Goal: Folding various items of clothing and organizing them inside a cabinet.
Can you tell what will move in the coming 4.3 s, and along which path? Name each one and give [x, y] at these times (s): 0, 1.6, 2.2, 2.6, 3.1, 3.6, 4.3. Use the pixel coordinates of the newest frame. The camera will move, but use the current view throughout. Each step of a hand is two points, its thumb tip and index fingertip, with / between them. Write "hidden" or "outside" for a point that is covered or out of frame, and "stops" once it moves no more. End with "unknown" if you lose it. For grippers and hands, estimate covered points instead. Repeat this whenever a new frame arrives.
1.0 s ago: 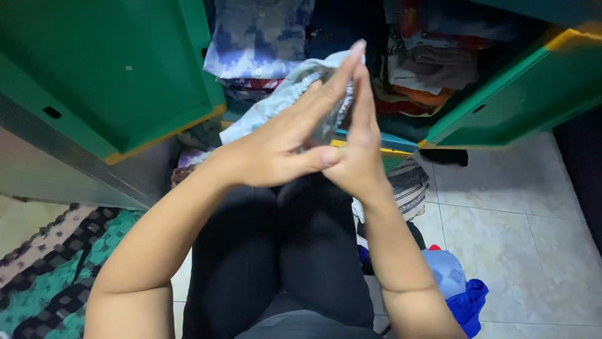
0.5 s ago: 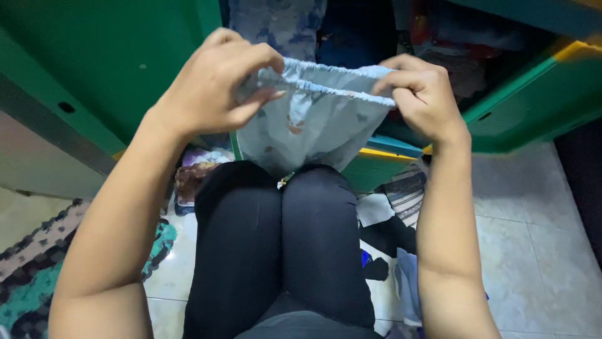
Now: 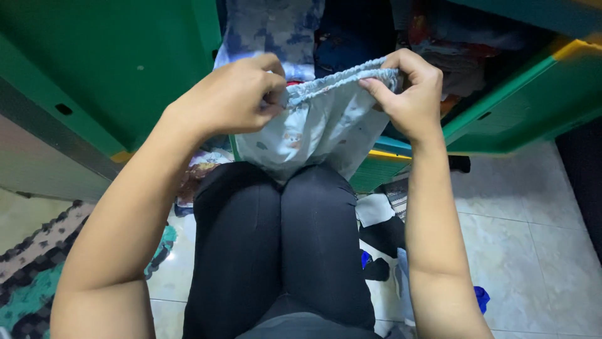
light blue patterned shorts: [315, 122] [323, 88] [321, 74] [284, 111] [289, 72] [293, 80] [305, 83]
left hand: [278, 108]/[269, 100] [292, 89]/[299, 84] [270, 107]/[290, 112] [248, 72]/[280, 87] [240, 86]/[247, 64] [242, 57]/outside [258, 75]/[259, 50]
right hand: [364, 82]/[381, 80] [386, 15]/outside [377, 23]/[351, 17] [346, 110]/[302, 99] [343, 62]/[328, 62] [364, 38]/[410, 3] [368, 68]/[367, 53]

